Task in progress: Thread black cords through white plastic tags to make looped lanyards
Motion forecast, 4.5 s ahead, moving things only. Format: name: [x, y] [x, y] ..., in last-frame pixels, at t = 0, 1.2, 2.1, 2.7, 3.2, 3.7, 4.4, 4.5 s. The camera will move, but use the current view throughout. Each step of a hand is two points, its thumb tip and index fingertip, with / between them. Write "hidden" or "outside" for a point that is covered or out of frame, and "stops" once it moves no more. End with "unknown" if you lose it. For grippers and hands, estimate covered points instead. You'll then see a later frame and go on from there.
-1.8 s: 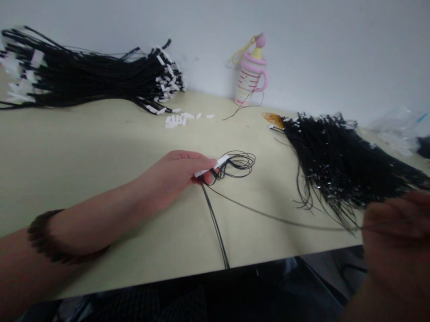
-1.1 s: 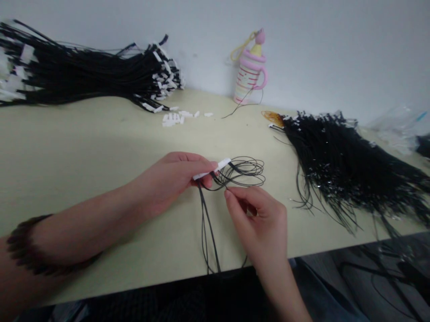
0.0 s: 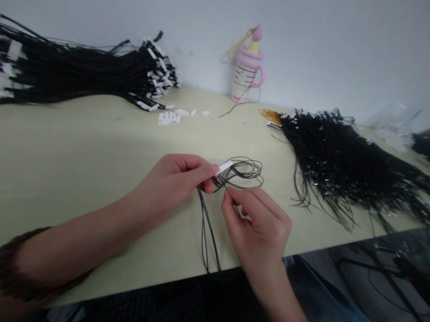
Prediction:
black cord bundle with white plastic tags: [226, 171] [228, 171] [238, 197] [220, 168] [220, 168] [216, 163] stops
left hand: [221, 168]/[212, 189] [222, 167]/[214, 190] [226, 194]/[214, 210] [219, 170]/[207, 187] [217, 167]/[206, 185] [214, 161]/[208, 177] stops
right hand: [233, 194]/[223, 198] [230, 192]/[224, 190] [261, 185]/[265, 185] [193, 216]/[190, 219] [204, 212]/[200, 219] outside [401, 185]/[405, 187] [320, 180]/[330, 176]

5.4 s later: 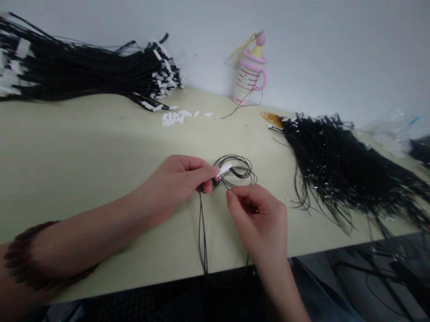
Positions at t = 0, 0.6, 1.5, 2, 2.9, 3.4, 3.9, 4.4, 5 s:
black cord bundle with white plastic tags: [226, 171] [229, 173] [229, 173] [229, 174] [234, 175] [238, 197] [229, 177] [223, 163] [226, 164]
left hand: [221, 169]/[210, 190] [225, 173]/[214, 195] [226, 173]/[214, 196] [225, 174]/[212, 197] [229, 176]/[218, 196] [222, 194]/[201, 211] [225, 180]/[213, 193] [219, 164]/[211, 180] [223, 166]/[212, 184]
right hand: [232, 196]/[227, 199] [235, 196]/[229, 202] [235, 196]/[230, 203] [235, 195]/[230, 203] [233, 193]/[226, 195] [250, 189]/[245, 186] [261, 193]/[261, 191] [205, 212]/[201, 219] [208, 210]/[202, 205]

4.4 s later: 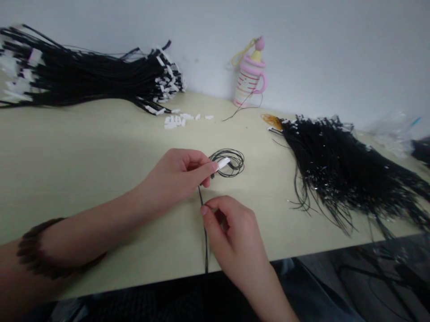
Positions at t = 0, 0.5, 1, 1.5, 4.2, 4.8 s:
left hand: [219, 166]/[212, 181] [223, 167]/[212, 185] [216, 158]/[211, 174] stops
right hand: [206, 212]/[202, 219] [209, 211]/[203, 205] [393, 263]/[314, 245] [328, 219]/[331, 205] outside/[412, 213] [236, 198]/[229, 201]

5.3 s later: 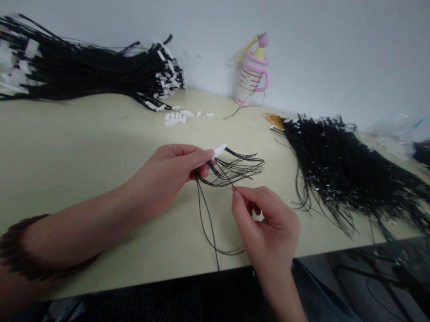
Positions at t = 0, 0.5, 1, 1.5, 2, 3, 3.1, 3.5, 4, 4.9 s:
black cord bundle with white plastic tags: [222, 163] [223, 163] [238, 175] [237, 176] [232, 158] [224, 165] [220, 162] [219, 164] [217, 162] [224, 169]
left hand: [218, 153]/[210, 173] [218, 153]/[211, 175] [232, 175]/[225, 195] [233, 180]/[224, 199] [218, 141]/[207, 164] [220, 167]/[209, 181] [219, 164]/[207, 178] [217, 163]/[205, 180] [214, 159]/[202, 176] [222, 167]/[210, 185]
right hand: [239, 195]/[230, 197] [236, 197]/[228, 192] [234, 197]/[226, 195] [235, 197]/[224, 199] [244, 197]/[243, 202] [186, 235]/[184, 206] [201, 238]/[193, 226] outside [416, 201]/[421, 204] [234, 194]/[225, 201]

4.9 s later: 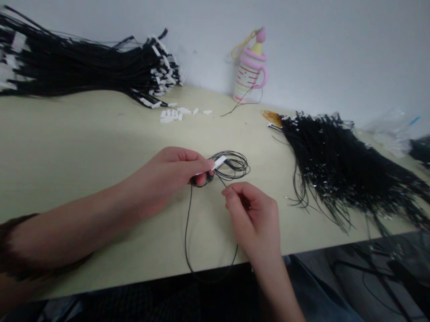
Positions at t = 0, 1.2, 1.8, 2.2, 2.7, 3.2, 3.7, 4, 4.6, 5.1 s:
black cord bundle with white plastic tags: [220, 165] [225, 168] [229, 170] [229, 172] [229, 172] [229, 172] [231, 173] [232, 172] [231, 174] [224, 165]
left hand: [218, 164]/[205, 182] [220, 168]/[208, 189] [222, 173]/[209, 193] [225, 177]/[212, 197] [225, 176]/[213, 198] [223, 175]/[210, 198] [226, 177]/[214, 202] [225, 175]/[215, 197] [226, 176]/[215, 198] [218, 160]/[208, 181]

